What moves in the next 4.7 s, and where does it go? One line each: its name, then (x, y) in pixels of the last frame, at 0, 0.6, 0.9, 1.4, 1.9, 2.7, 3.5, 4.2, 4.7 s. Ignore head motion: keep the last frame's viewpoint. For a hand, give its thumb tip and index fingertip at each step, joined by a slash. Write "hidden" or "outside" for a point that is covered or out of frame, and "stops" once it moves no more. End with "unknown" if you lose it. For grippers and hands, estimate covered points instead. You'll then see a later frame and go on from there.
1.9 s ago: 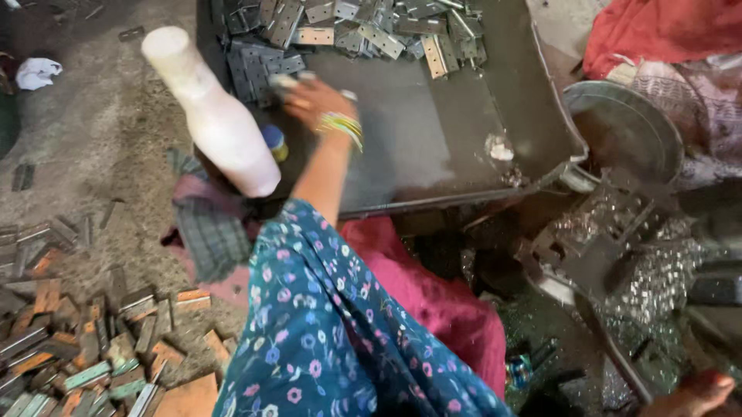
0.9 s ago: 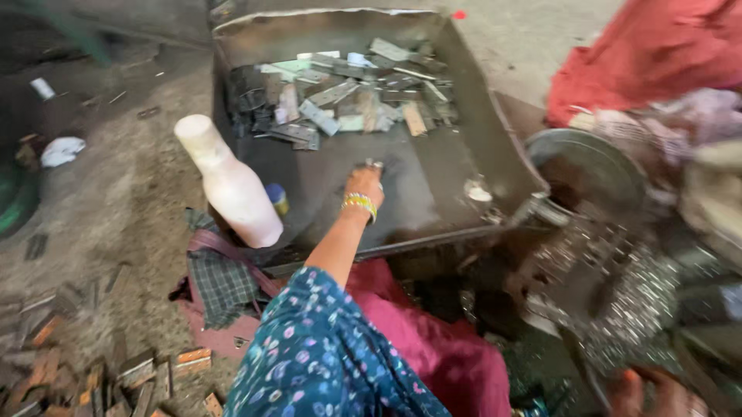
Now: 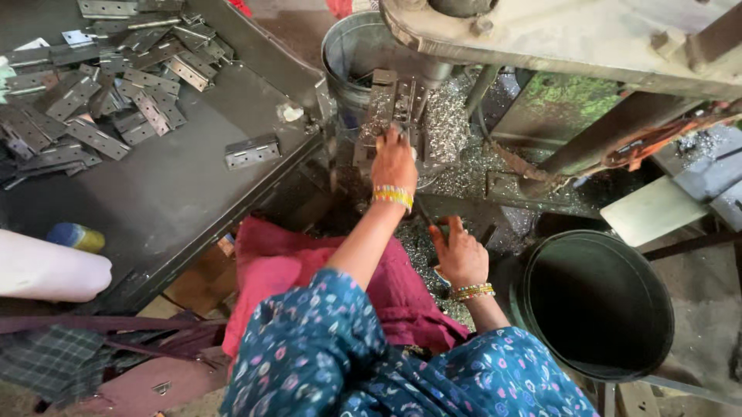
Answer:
metal press lever handle: (427, 217) (428, 222) (431, 233) (430, 227) (433, 229) (434, 205) (431, 204) (428, 219) (429, 218)
dark steel hinge: (400, 125) (403, 126) (404, 118) (406, 109) (406, 106) (385, 159) (402, 125) stops
left hand: (407, 152)/(404, 145) (415, 156)/(405, 146) (412, 155)/(403, 139) (413, 144)/(408, 136) (413, 135)/(411, 120) (399, 176)/(401, 162) (412, 152)/(404, 147) (409, 155)/(404, 152) (411, 156)/(405, 154)
right hand: (431, 228)/(445, 223) (430, 254)/(441, 235) (432, 239)/(440, 258) (429, 242)/(443, 257) (439, 245)/(450, 257) (446, 194)/(459, 186) (446, 202)/(459, 199) (438, 238)/(450, 249) (433, 237)/(446, 248)

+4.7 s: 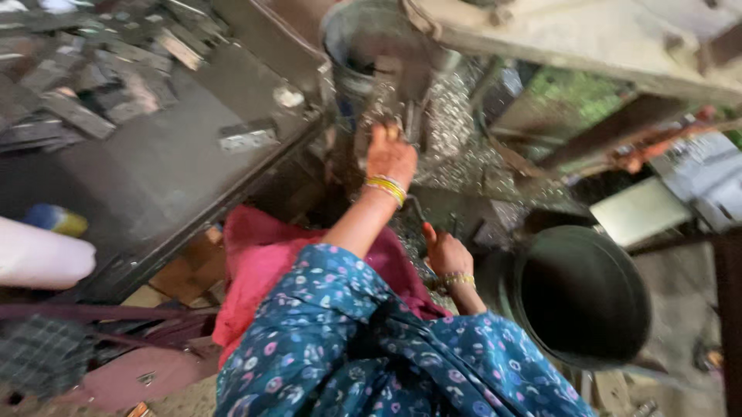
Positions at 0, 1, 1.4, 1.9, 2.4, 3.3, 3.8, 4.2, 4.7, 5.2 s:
metal press lever handle: (420, 214) (421, 211) (421, 215) (424, 213) (420, 220) (444, 215) (434, 213) (422, 202) (421, 215) (424, 211)
dark steel hinge: (400, 123) (398, 117) (399, 103) (400, 96) (348, 108) hidden hidden hidden hidden hidden
grey steel hinge: (248, 137) (248, 137) (248, 137) (248, 137) (248, 137) (222, 162) (367, 126) (396, 130) (395, 114) (398, 102)
left hand: (405, 151)/(400, 148) (406, 141)/(401, 145) (403, 129)/(400, 132) (405, 126)/(401, 120) (366, 133)/(364, 125) (221, 145)/(192, 135) (372, 157)/(363, 150) (412, 160)/(397, 147) (407, 145)/(399, 132) (404, 130)/(399, 118)
right hand: (424, 233)/(435, 244) (440, 223)/(448, 247) (428, 258)/(436, 225) (441, 235)/(441, 217) (444, 234)/(441, 227) (477, 187)/(478, 184) (456, 194)/(465, 195) (432, 208)/(447, 214) (429, 229)/(440, 248) (440, 226)/(449, 248)

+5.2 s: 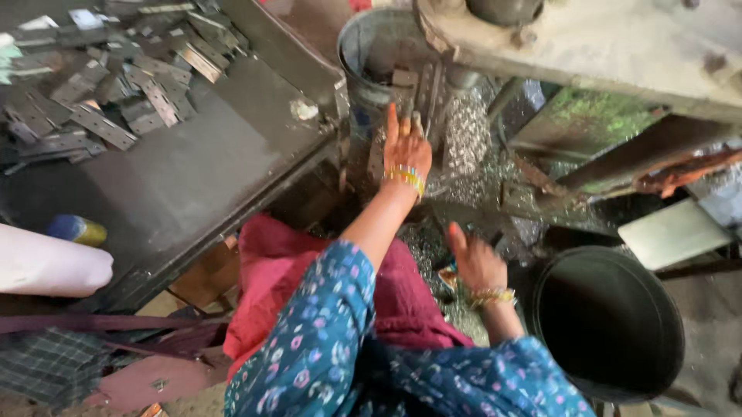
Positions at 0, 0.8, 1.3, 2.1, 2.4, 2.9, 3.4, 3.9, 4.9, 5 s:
metal press lever handle: (438, 224) (434, 236) (469, 216) (434, 227) (437, 224) (436, 217) (434, 216) (421, 236) (420, 211) (427, 238)
grey steel hinge: (415, 116) (421, 107) (419, 157) (416, 133) (415, 127) (417, 111) (415, 105) (366, 117) hidden hidden
brownish steel hinge: (167, 101) (167, 101) (167, 101) (167, 101) (167, 101) (167, 101) (167, 101) (167, 101) (221, 154) (230, 144)
left hand: (420, 142)/(416, 130) (423, 136)/(421, 127) (413, 172)/(421, 161) (422, 157)/(415, 140) (422, 153)/(415, 141) (419, 140)/(416, 133) (418, 135)/(414, 127) (391, 144)/(394, 125) (230, 164)/(218, 154) (240, 154)/(229, 147)
right hand: (455, 240)/(463, 263) (432, 251)/(447, 262) (480, 191)/(485, 181) (442, 239)/(451, 248) (451, 235)/(460, 248) (452, 237)/(467, 251) (450, 236)/(461, 255) (454, 260)/(452, 250) (467, 230)/(490, 228) (447, 248)/(468, 241)

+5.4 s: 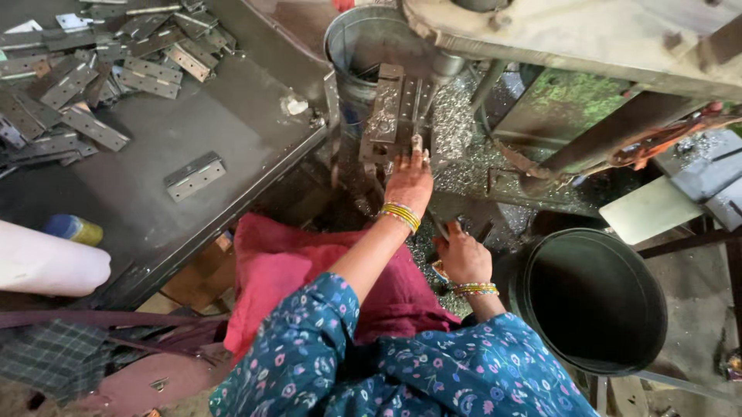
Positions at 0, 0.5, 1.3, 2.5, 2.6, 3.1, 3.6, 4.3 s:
metal press lever handle: (437, 224) (427, 226) (429, 213) (463, 191) (463, 191) (463, 191) (463, 191) (436, 225)
brownish steel hinge: (415, 145) (401, 123) (405, 106) (410, 148) (414, 101) (411, 133) (408, 129) (404, 126)
left hand: (433, 168)/(424, 152) (419, 148)/(405, 134) (413, 128)/(407, 114) (412, 157)/(407, 143) (427, 123)/(422, 111) (430, 165)/(416, 158) (414, 150)/(412, 145) (418, 143)/(408, 134)
right hand: (435, 239)/(450, 232) (427, 252)/(441, 251) (439, 253)/(451, 248) (450, 342)/(452, 335) (450, 360)/(451, 349) outside/(448, 391) unknown

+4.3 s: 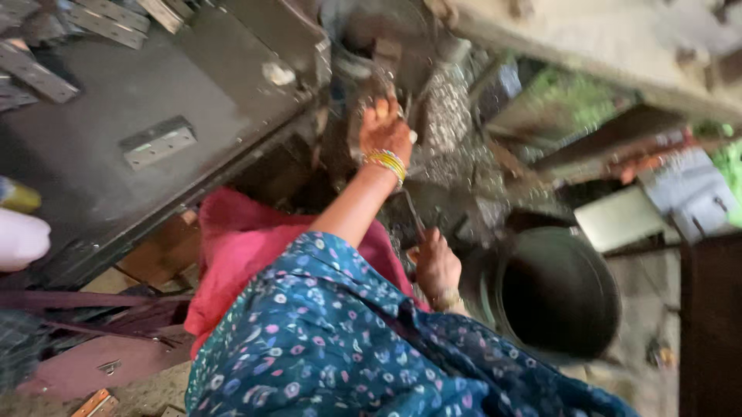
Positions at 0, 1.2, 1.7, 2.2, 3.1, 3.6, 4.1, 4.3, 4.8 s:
metal press lever handle: (415, 215) (412, 220) (413, 217) (424, 189) (417, 180) (413, 181) (417, 192) (416, 193) (415, 200)
brownish steel hinge: (394, 110) (399, 88) (401, 81) (171, 117) hidden hidden hidden hidden hidden
grey steel hinge: (159, 142) (159, 142) (159, 142) (154, 152) (147, 168) (292, 102) (398, 126) (392, 99) (398, 92)
left hand: (406, 129)/(397, 119) (403, 112)/(397, 103) (408, 102)/(401, 86) (208, 129)/(190, 119) (145, 141)/(122, 134) (285, 115)/(289, 104) (395, 153)/(389, 137) (400, 133)/(395, 118) (403, 127)/(397, 121)
right hand: (412, 253)/(429, 239) (416, 242)/(429, 237) (424, 239)/(430, 235) (432, 198)/(444, 190) (433, 186)/(441, 187) (424, 191)/(433, 191) (409, 211)/(430, 192) (414, 213)/(432, 198) (418, 227)/(430, 232)

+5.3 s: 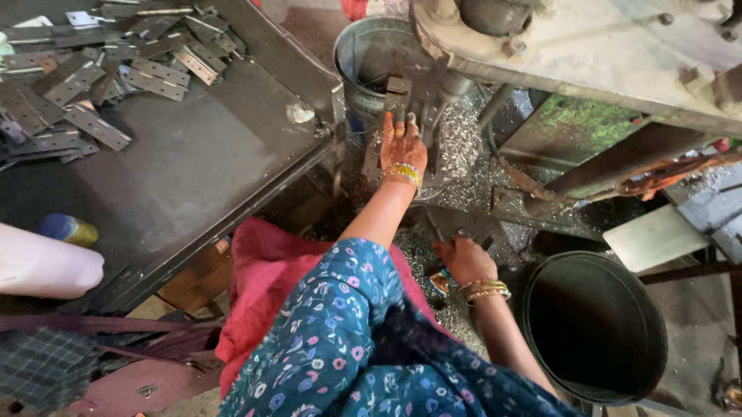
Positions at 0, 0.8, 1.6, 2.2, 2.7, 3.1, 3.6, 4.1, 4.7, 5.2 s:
metal press lever handle: (434, 226) (431, 230) (437, 220) (429, 229) (433, 229) (430, 231) (434, 233) (438, 229) (476, 233) hidden
grey steel hinge: (410, 118) (413, 112) (409, 154) (409, 133) (414, 134) (410, 119) (413, 115) (412, 111) (219, 110) hidden
left hand: (414, 147)/(412, 135) (421, 144)/(414, 134) (414, 176)/(406, 161) (420, 162)/(409, 154) (414, 162)/(410, 154) (414, 150)/(410, 149) (416, 143)/(410, 136) (419, 144)/(416, 140) (242, 115)/(236, 110) (192, 33)/outside
right hand: (435, 257)/(445, 259) (439, 248)/(457, 241) (451, 215)/(459, 213) (434, 254)/(446, 258) (434, 260)/(445, 261) (434, 253)/(451, 258) (436, 256)/(448, 263) (440, 252)/(456, 260) (502, 212)/(521, 209) unknown

